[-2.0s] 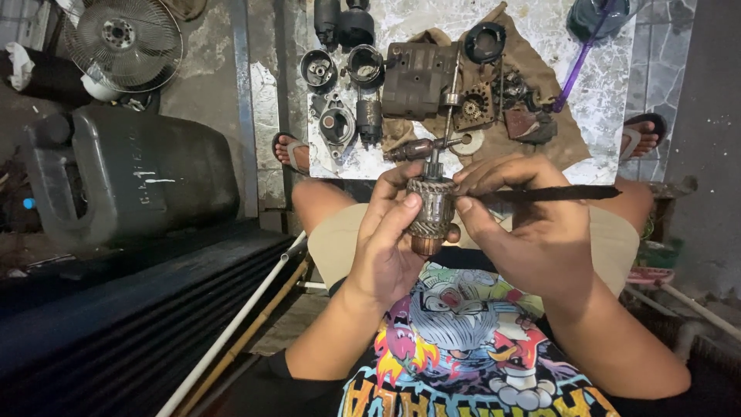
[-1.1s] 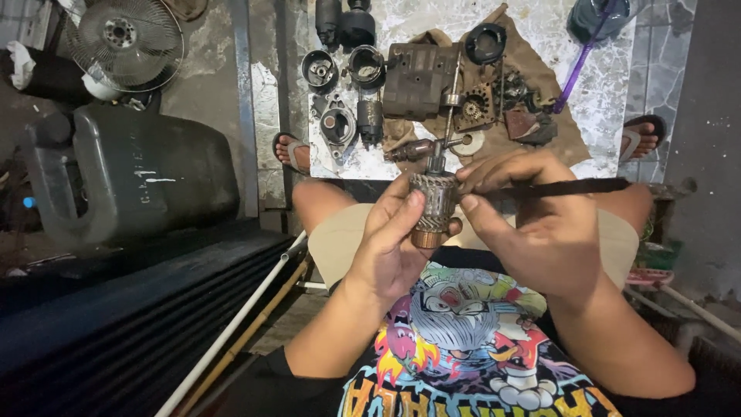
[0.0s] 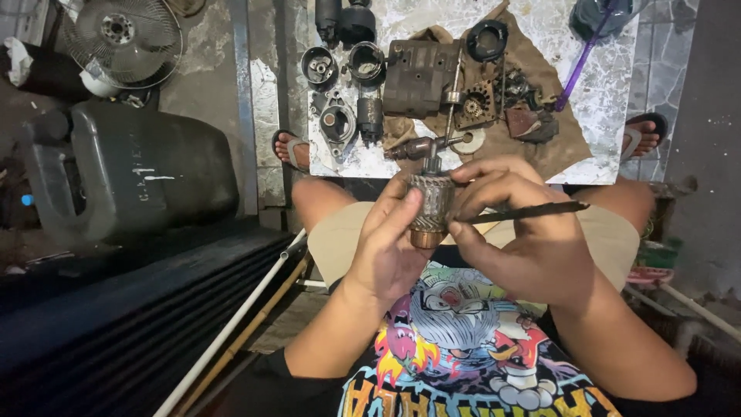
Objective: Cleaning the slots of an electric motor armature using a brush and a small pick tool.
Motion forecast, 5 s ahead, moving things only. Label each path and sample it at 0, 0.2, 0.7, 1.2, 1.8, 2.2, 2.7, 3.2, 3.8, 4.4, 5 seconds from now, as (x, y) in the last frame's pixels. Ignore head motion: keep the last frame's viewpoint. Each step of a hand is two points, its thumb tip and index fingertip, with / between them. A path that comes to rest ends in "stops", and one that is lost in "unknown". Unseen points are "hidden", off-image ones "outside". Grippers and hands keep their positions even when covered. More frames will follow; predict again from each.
thin black blade tool: (526, 213) (548, 190) (547, 192) (534, 208) (533, 213) (549, 194) (536, 209) (554, 198) (549, 202) (553, 200) (537, 214)
left hand: (415, 198)/(431, 161) (402, 193)/(432, 165) (410, 196)/(428, 163) (412, 195)/(427, 162) (413, 195)/(428, 162) (418, 199)/(429, 166) (420, 199)/(431, 163) (425, 202)/(430, 164) (425, 202)/(430, 163) (431, 210)/(428, 168) (433, 211)/(429, 166)
right hand: (454, 233)/(468, 219) (469, 206)/(493, 188) (467, 208)/(493, 188) (460, 227)/(476, 207) (462, 228)/(477, 209) (470, 208)/(494, 193) (463, 230)/(478, 207) (470, 212)/(493, 194) (465, 217)/(483, 199) (469, 213)/(492, 195) (463, 234)/(474, 219)

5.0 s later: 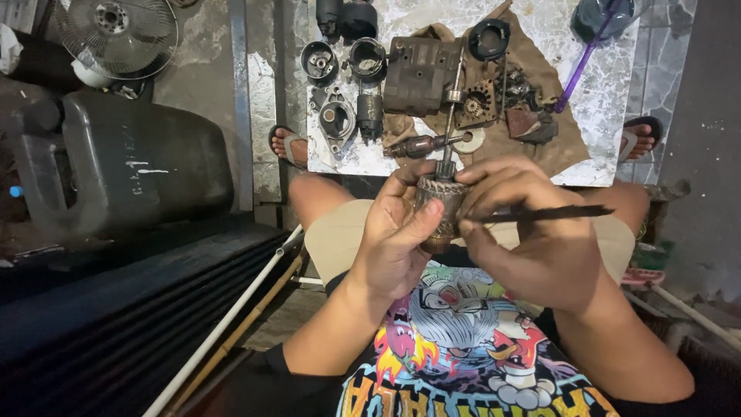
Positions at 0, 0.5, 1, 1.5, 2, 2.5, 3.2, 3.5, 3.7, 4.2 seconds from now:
thin black blade tool: (542, 214) (582, 202) (586, 204) (579, 209) (559, 230) (575, 214) (577, 214) (563, 222) (568, 216) (566, 207)
left hand: (436, 209)/(431, 163) (418, 194)/(430, 161) (428, 200)/(439, 166) (425, 201)/(435, 167) (425, 204)/(434, 167) (430, 206)/(434, 171) (435, 212)/(433, 174) (437, 214)/(434, 168) (437, 213)/(434, 167) (442, 218)/(435, 175)
right hand: (466, 233)/(478, 218) (498, 209)/(531, 190) (491, 205)/(526, 187) (481, 215)/(512, 195) (473, 241)/(490, 227) (479, 220)/(510, 203) (480, 221)/(510, 204) (472, 233)/(493, 219) (470, 229)/(497, 215) (476, 215)/(502, 198)

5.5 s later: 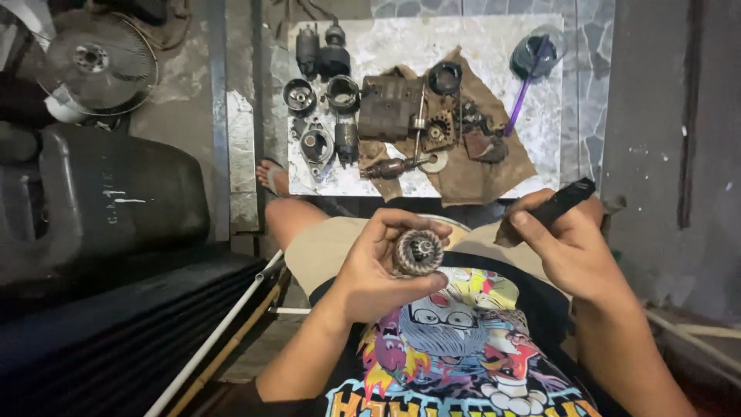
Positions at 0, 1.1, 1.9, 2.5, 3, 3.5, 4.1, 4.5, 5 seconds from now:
motor armature with copper commutator: (418, 253) (428, 202) (418, 206) (381, 241) (391, 238) (394, 171) (372, 74) (378, 78) (374, 64)
thin black blade tool: (546, 211) (609, 164) (508, 202) (463, 218) (434, 196) (395, 99) (371, 38) (380, 48) (375, 11)
left hand: (435, 286)/(417, 228) (456, 222)/(441, 143) (452, 206)/(452, 144) (424, 242)/(414, 194) (416, 228)/(401, 176) (365, 180)/(348, 142) (334, 194)/(331, 178) (335, 184)/(330, 164) (337, 188)/(332, 171)
right hand: (519, 218)/(511, 220) (564, 188)/(543, 174) (508, 209)/(495, 151) (479, 237)/(456, 196) (424, 201)/(428, 214) (401, 148)/(407, 157) (373, 49)/(382, 55) (388, 57)/(383, 51) (373, 24)/(375, 15)

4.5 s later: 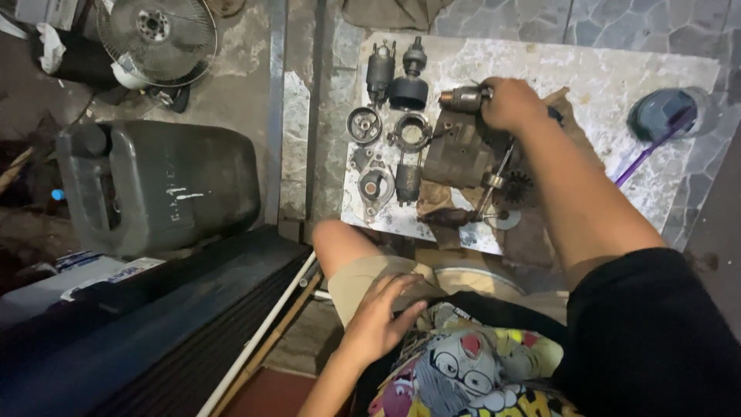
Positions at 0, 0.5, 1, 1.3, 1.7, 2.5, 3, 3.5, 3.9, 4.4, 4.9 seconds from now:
thin black blade tool: (485, 90) (499, 67) (544, 224) (539, 251) (493, 270) (544, 279) (542, 269) (547, 272) (548, 276) (641, 332) outside
starter drive gear assembly with black drum: (409, 82) (409, 82) (409, 82) (409, 82) (409, 82) (409, 82) (409, 82) (418, 78) (423, 74) (490, 298) (505, 346)
left hand: (423, 307)/(419, 279) (422, 307)/(418, 279) (422, 300)/(416, 272) (454, 328)/(448, 298) (461, 349)/(454, 317) (377, 109)/(366, 102) (444, 99)/(406, 75) (443, 95)/(408, 84) (458, 93)/(409, 76) (516, 385)/(521, 311) outside/(502, 362)
right hand: (493, 106)/(487, 93) (493, 85)/(495, 68) (543, 234)/(537, 227) (533, 263)/(539, 243) (498, 281)/(495, 265) (541, 294)/(547, 267) (540, 282)/(541, 267) (543, 285)/(549, 266) (545, 289)/(547, 267) (604, 332)/(586, 277) outside/(582, 383)

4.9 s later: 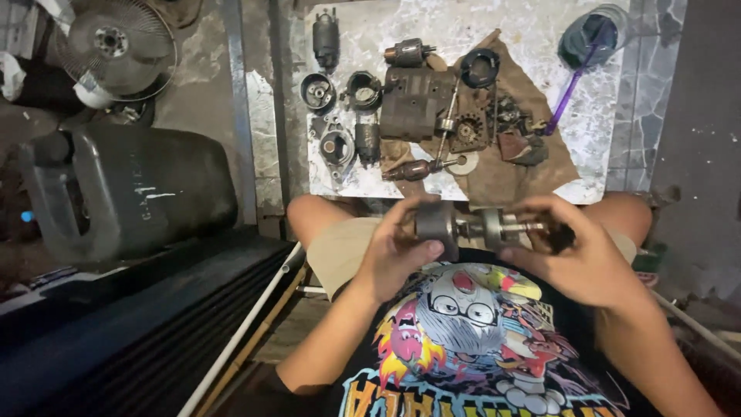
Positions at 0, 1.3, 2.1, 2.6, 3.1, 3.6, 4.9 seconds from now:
thin black blade tool: (560, 236) (579, 251) (593, 242) (576, 245) (593, 244) (581, 244) (571, 250)
starter drive gear assembly with black drum: (459, 229) (457, 236) (451, 228) (454, 230) (449, 229) (453, 228) (442, 229)
left hand: (437, 254)/(432, 200) (452, 291)/(440, 198) (446, 280)/(426, 195) (451, 282)/(434, 198) (442, 279)/(427, 194) (447, 281)/(432, 196) (441, 277)/(429, 201)
right hand: (508, 259)/(513, 213) (536, 242)/(531, 246) (531, 253)/(534, 210) (525, 251)/(522, 214) (530, 255)/(535, 213) (518, 253)/(519, 212) (518, 257)/(519, 214)

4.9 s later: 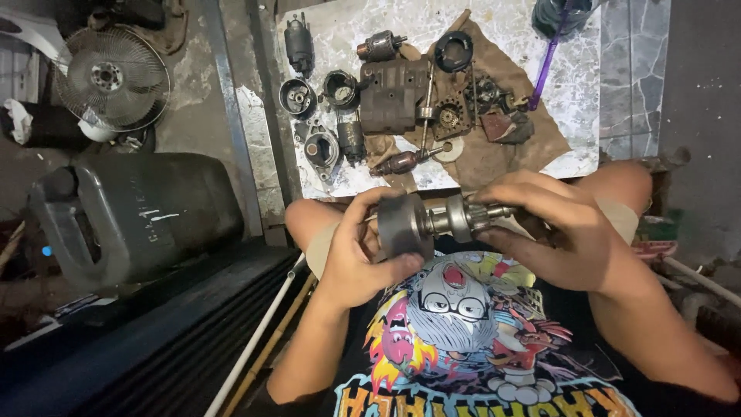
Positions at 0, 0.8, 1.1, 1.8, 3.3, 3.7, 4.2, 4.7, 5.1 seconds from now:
thin black blade tool: (537, 228) (583, 206) (533, 216) (532, 221) (530, 221) (517, 236) (520, 236) (521, 233) (522, 239)
starter drive gear assembly with black drum: (428, 222) (410, 213) (415, 217) (413, 222) stops
left hand: (415, 269)/(396, 194) (396, 260)/(372, 185) (401, 265)/(380, 185) (400, 269)/(381, 189) (399, 272)/(382, 191) (394, 272)/(378, 190) (398, 275)/(380, 193) (400, 275)/(382, 190) (406, 267)/(383, 192)
right hand: (489, 241)/(481, 197) (541, 211)/(526, 167) (491, 236)/(480, 188) (489, 206)/(481, 205) (491, 238)/(481, 202) (487, 233)/(472, 208) (486, 232)/(476, 211) (494, 224)/(476, 211) (474, 231)/(464, 214)

